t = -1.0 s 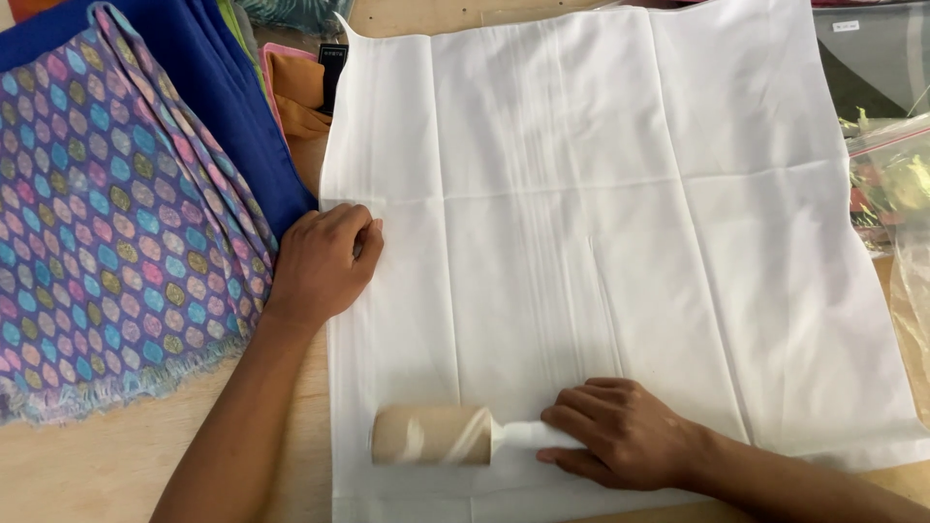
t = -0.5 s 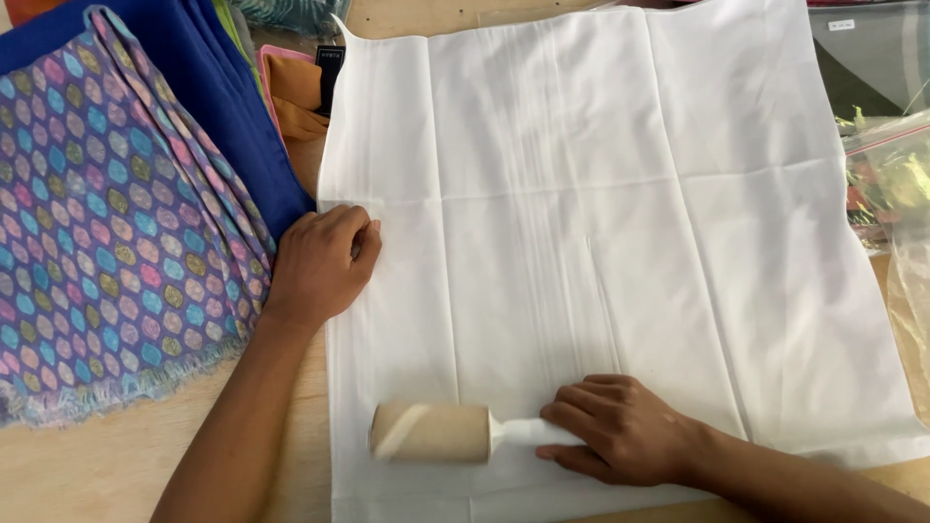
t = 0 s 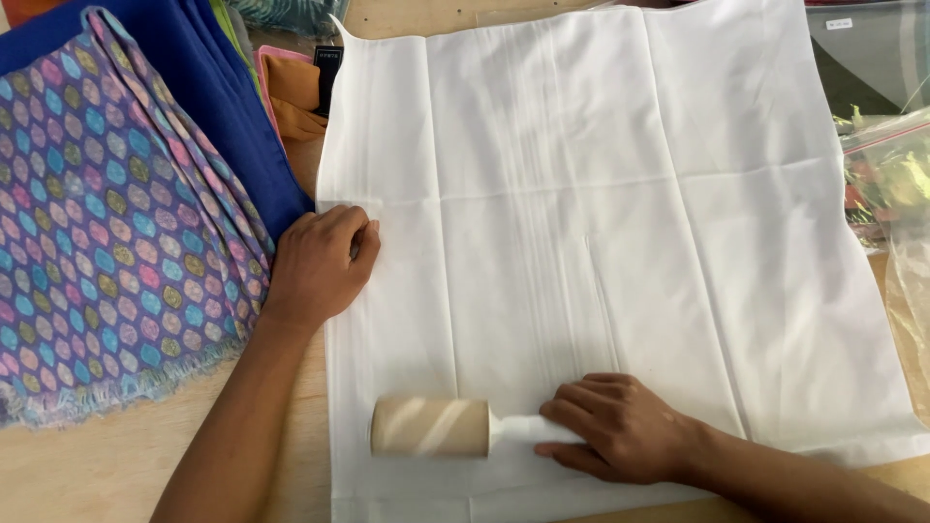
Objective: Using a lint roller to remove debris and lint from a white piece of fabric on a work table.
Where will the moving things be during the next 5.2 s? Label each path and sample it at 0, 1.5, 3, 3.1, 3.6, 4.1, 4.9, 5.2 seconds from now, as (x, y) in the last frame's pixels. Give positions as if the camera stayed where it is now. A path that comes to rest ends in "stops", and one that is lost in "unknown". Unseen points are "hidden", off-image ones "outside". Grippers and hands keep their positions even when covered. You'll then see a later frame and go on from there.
lint roller with white handle: (461, 429) (459, 442) (457, 455) (457, 458) (457, 460) (457, 460) (459, 435) (462, 420)

